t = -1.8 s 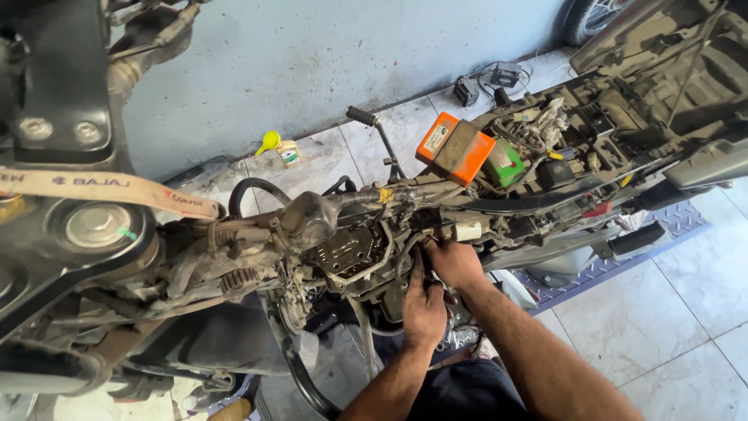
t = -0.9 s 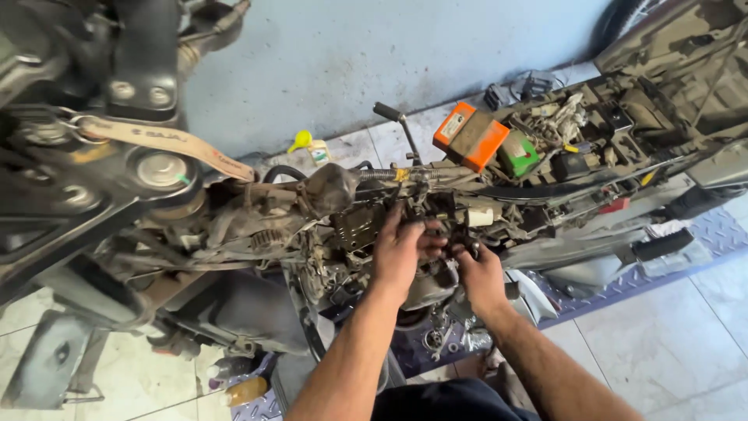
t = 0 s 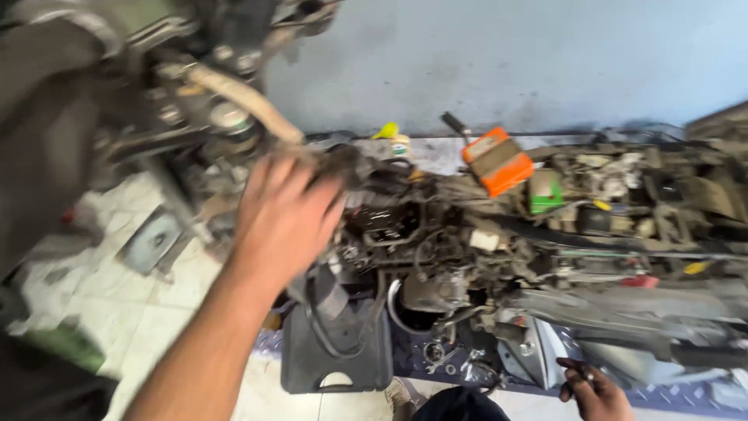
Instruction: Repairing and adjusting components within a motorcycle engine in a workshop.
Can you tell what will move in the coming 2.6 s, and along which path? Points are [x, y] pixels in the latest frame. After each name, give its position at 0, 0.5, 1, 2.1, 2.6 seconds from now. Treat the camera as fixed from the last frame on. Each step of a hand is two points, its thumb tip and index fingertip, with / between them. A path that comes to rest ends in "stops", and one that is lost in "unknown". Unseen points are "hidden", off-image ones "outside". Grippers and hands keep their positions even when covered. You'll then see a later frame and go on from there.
metal ratchet wrench: [576, 372] outside outside [400, 187] [398, 166]
left hand: [346, 202]/[340, 182] [340, 126]/[339, 106] [389, 138]/[394, 131] [365, 165]/[355, 134] [359, 165]/[356, 135]

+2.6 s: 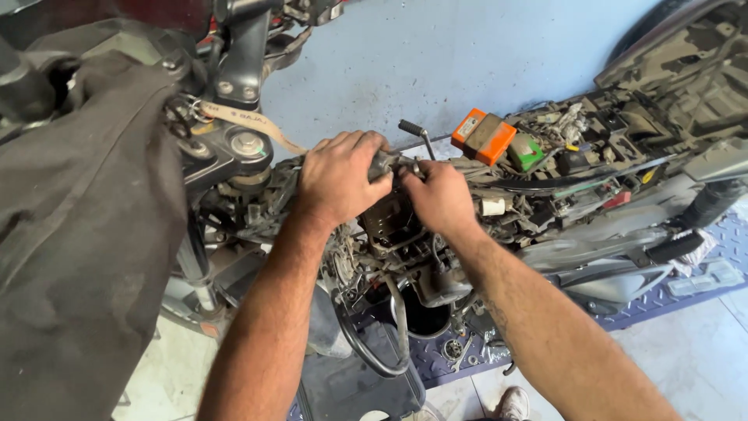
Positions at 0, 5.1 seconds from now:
left hand: [387, 174]/[378, 147] [397, 347]/[369, 363]

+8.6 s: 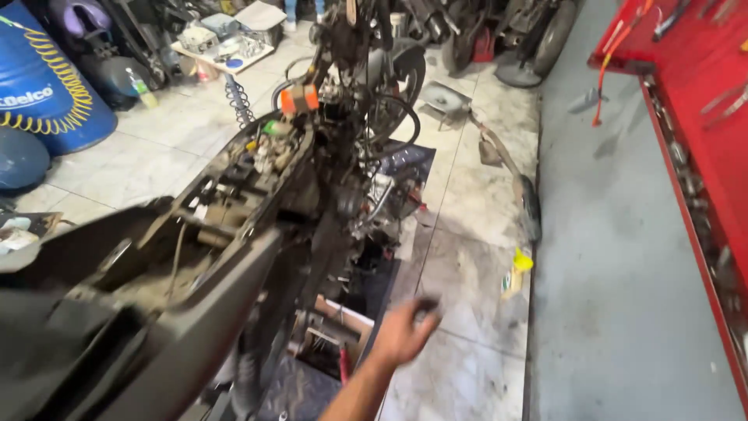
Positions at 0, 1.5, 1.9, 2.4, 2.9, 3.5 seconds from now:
metal ratchet wrench: hidden [459, 130] [403, 52] [392, 49] [392, 55] [393, 59]
left hand: [436, 318]/[432, 303] [376, 50]/[383, 60] [377, 45]/[390, 57] [370, 47]/[381, 54] [376, 44]/[391, 50] [371, 43]/[387, 46]

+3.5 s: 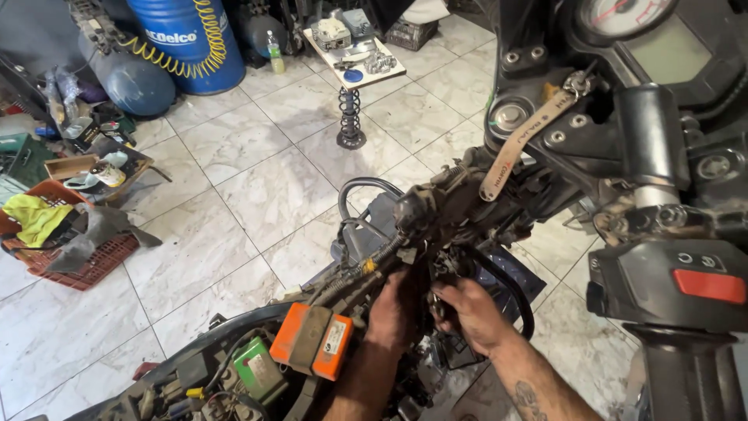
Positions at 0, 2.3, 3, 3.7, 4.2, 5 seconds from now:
metal ratchet wrench: [435, 298] hidden [457, 278] [444, 295] [467, 280] [463, 286]
motorcycle handlebar assembly with gauges: [559, 99] [538, 94] [542, 104] stops
left hand: [397, 273]/[428, 281] [404, 280]/[417, 259] [401, 270]/[426, 255] [400, 283]/[424, 264] stops
right hand: [447, 288]/[437, 294] outside [464, 276]/[458, 274] [452, 300]/[450, 304] [475, 273]/[472, 279] [469, 274]/[468, 278]

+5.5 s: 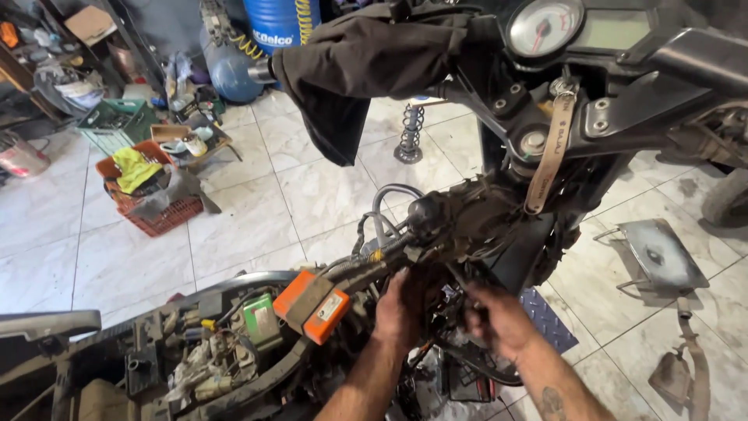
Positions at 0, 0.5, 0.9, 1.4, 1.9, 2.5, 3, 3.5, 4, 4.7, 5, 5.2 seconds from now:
metal ratchet wrench: [464, 289] [461, 291] [474, 287] [441, 291] [467, 289] [473, 293] [455, 292] [466, 286] [469, 290] [467, 290] [454, 292] [438, 292]
left hand: [403, 271]/[431, 261] [411, 273]/[436, 263] [407, 268]/[438, 260] [400, 271]/[437, 269] [405, 271]/[438, 259] [404, 272]/[436, 262] [399, 270]/[435, 263] [408, 268]/[439, 260] [401, 269]/[437, 262] [401, 269]/[438, 261] [401, 273]/[438, 265] [397, 273]/[434, 281]
right hand: [470, 286]/[467, 297] [468, 292]/[463, 303] [478, 281]/[478, 295] [442, 291]/[443, 307] [473, 286]/[468, 286] [481, 282]/[478, 284] [462, 286]/[460, 298] [475, 287]/[471, 290] [477, 287]/[475, 296] [475, 291]/[474, 309] [458, 290]/[454, 306] [444, 286]/[439, 303]

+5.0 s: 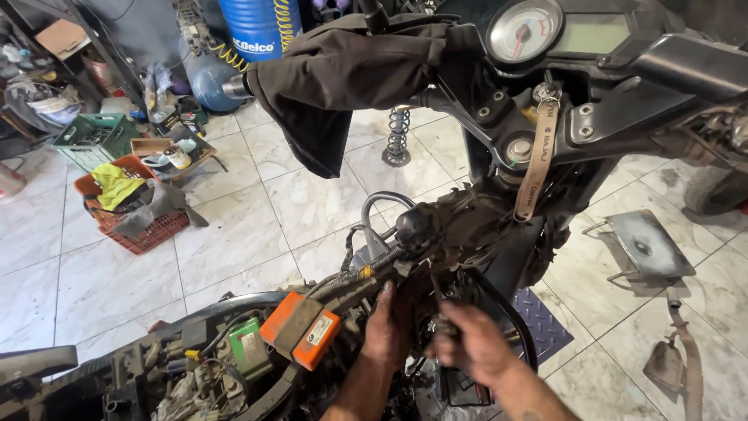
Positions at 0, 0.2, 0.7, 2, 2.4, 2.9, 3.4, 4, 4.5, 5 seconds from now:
metal ratchet wrench: [439, 301] [423, 302] [423, 307] [454, 302] [424, 316] [461, 296] [470, 296] [432, 306] [475, 294] [458, 290]
left hand: [384, 286]/[422, 273] [380, 285]/[419, 290] [384, 283]/[423, 276] [381, 291]/[418, 274] [384, 291]/[420, 280] [382, 286]/[421, 272] [382, 287]/[420, 275] [392, 287]/[433, 284] [394, 291]/[426, 274] [398, 285]/[424, 271]
right hand: [443, 298]/[440, 314] [429, 296]/[425, 313] [433, 297]/[427, 315] [465, 295]/[460, 292] [429, 305]/[427, 324] [468, 294]/[465, 305] [473, 287]/[469, 296] [434, 309]/[430, 324] [479, 288]/[473, 292] [473, 294]/[466, 293]

